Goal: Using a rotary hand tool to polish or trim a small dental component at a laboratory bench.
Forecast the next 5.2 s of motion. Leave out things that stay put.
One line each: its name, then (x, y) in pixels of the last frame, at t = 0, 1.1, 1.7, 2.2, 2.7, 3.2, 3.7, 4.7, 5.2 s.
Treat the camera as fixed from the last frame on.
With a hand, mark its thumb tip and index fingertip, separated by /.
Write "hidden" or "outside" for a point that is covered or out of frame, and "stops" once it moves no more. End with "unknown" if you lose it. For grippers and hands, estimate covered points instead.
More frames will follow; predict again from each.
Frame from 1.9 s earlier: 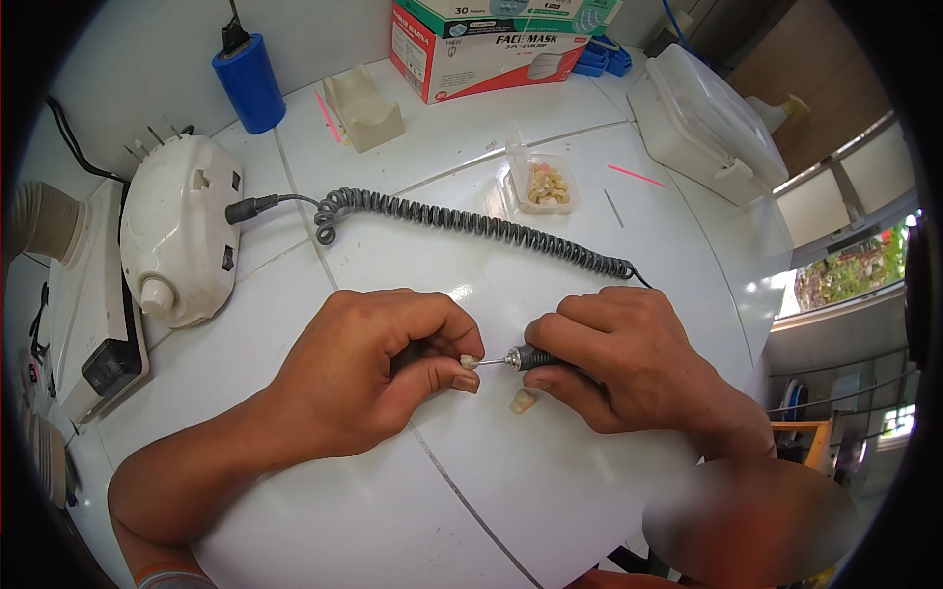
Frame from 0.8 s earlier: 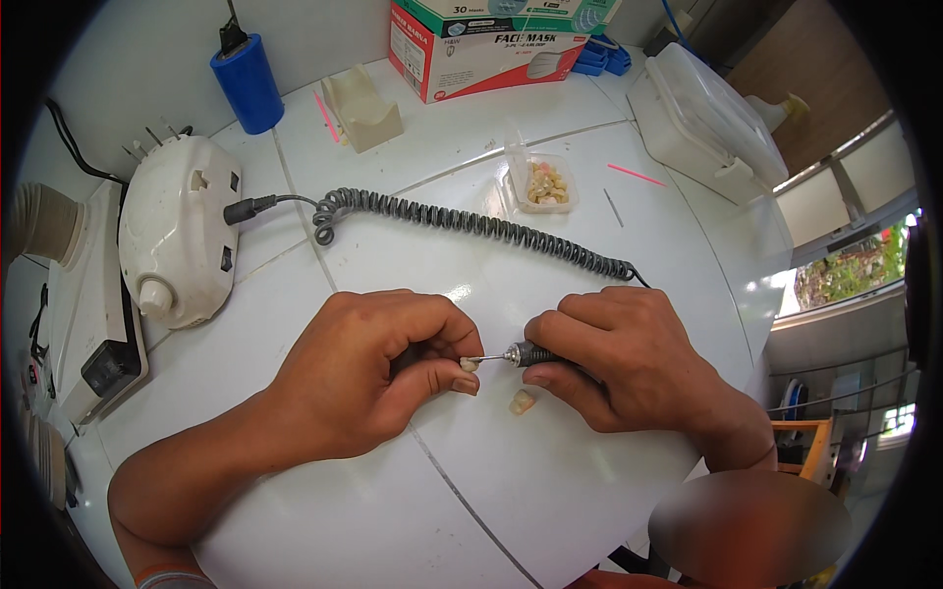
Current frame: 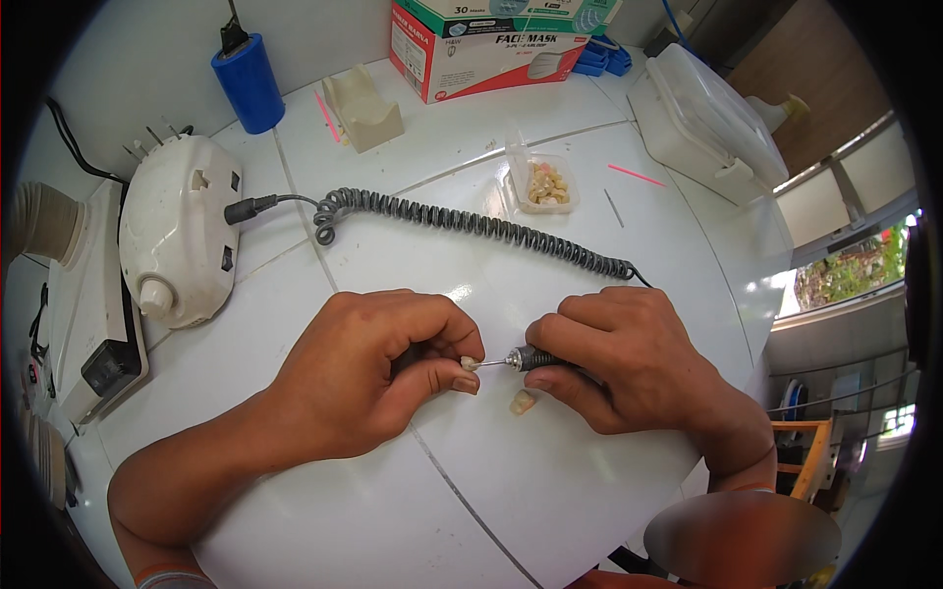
dark rotary handpiece with coiled cord: (536, 356) (521, 310) (560, 293) (562, 297) (565, 301) stops
left hand: (457, 369)/(455, 360) (462, 371)/(452, 351) (448, 375)/(460, 347) (445, 375)/(465, 349) (461, 379)/(472, 350) (453, 381)/(454, 359) (459, 387)/(466, 363) (456, 378)/(467, 353) (459, 373)/(470, 348)
right hand: (528, 379)/(553, 354) (477, 366)/(529, 315) (544, 318)/(570, 299) (543, 328)/(569, 304) stops

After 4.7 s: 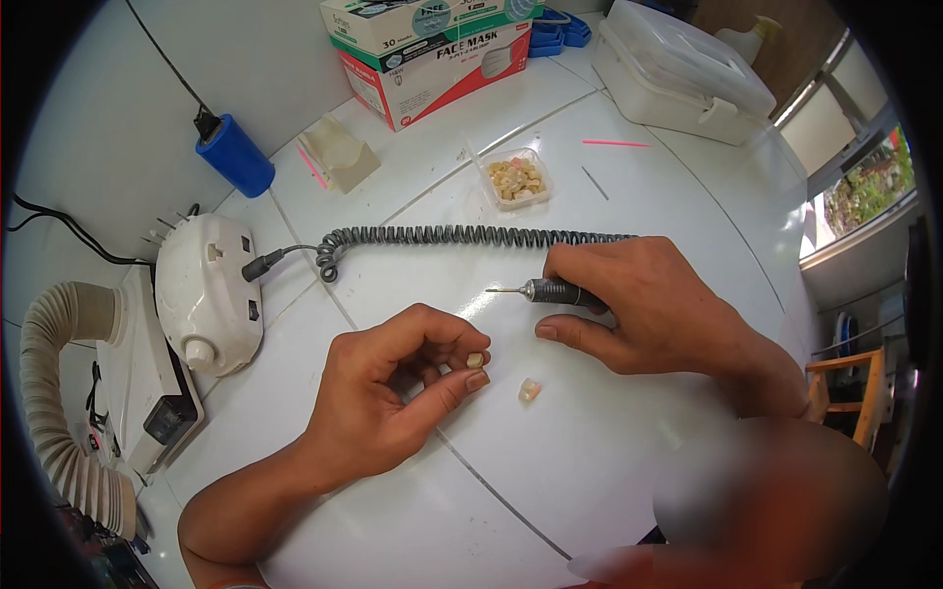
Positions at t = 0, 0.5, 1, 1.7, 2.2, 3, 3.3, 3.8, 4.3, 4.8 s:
dark rotary handpiece with coiled cord: (561, 293) (564, 291) (565, 293) (548, 348) (547, 351) (544, 353) (542, 353) (542, 356) (543, 356) (545, 349)
small ivory dental crown: (474, 359) (468, 356) (473, 362) (476, 372) (477, 371) (479, 379) stops
left hand: (469, 377)/(474, 353) (471, 372)/(478, 348) (474, 374)/(470, 356) (483, 385)/(469, 367) (489, 387)/(464, 370) (495, 389)/(465, 376) stops
right hand: (553, 331)/(570, 293) (551, 327)/(573, 291) (539, 327)/(578, 297) (539, 370)/(570, 344) (535, 374)/(570, 345) stops

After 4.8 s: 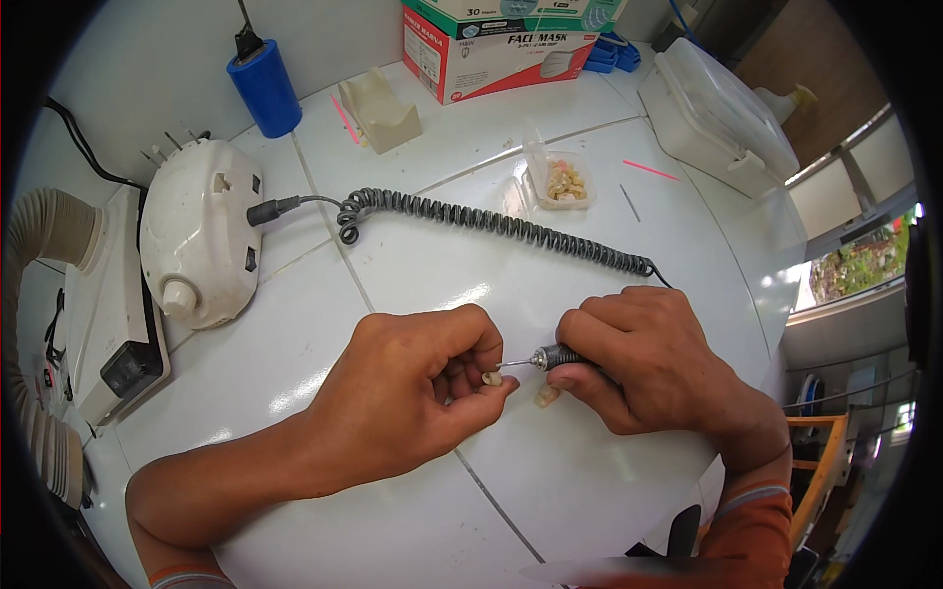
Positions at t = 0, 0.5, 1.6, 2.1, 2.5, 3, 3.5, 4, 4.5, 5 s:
dark rotary handpiece with coiled cord: (561, 355) (557, 361) (594, 279) (583, 292) (566, 323) (579, 299) (580, 302) (595, 313) (584, 381) (571, 395)
small ivory dental crown: (491, 378) (489, 378) (486, 342) (482, 343) (478, 344) (473, 344) (471, 344) (484, 341) (514, 379) (519, 385)
left hand: (506, 389)/(479, 375) (503, 388)/(476, 373) (484, 358)/(486, 333) (487, 342)/(479, 314) (492, 342)/(482, 328) (447, 293)/(439, 288) (463, 363)/(461, 333) (474, 356)/(469, 334) (498, 386)/(491, 370) (503, 396)/(503, 376)
right hand: (547, 380)/(581, 355) (543, 382)/(576, 354) (602, 304)/(606, 267) (595, 316)/(595, 283) (584, 336)/(584, 314) (586, 322)/(588, 292) (569, 323)/(567, 286) (570, 333)/(576, 297) (550, 393)/(566, 364) (545, 403)/(548, 382)

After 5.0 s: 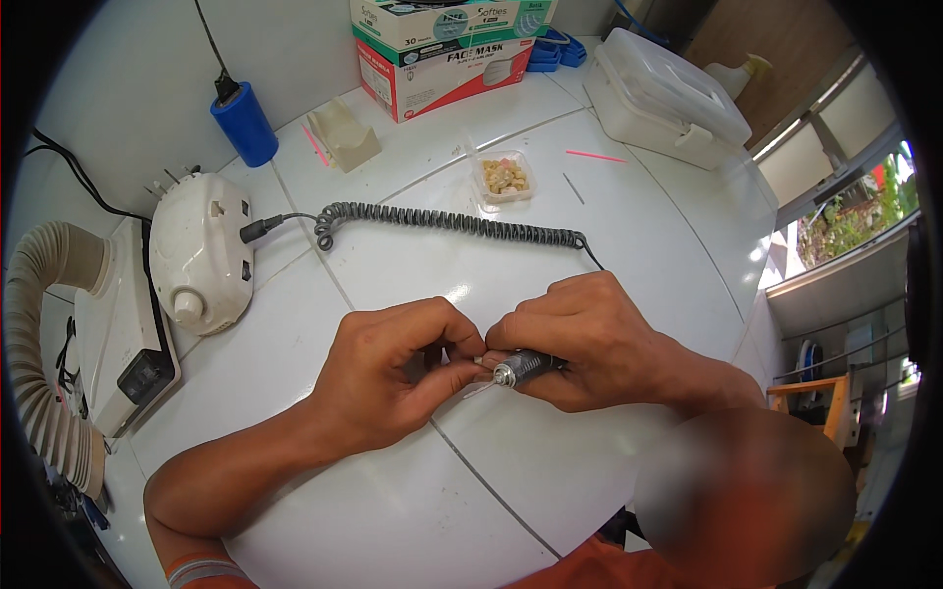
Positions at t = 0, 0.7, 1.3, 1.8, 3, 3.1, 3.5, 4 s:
dark rotary handpiece with coiled cord: (529, 365) (523, 365) (521, 368) (548, 288) (550, 279) stops
small ivory dental crown: (479, 359) (481, 363) (482, 366) (472, 339) stops
right hand: (507, 375)/(505, 354) (513, 379)/(510, 353) (515, 381)/(514, 357) (533, 305)/(537, 288) (530, 293)/(543, 279) stops

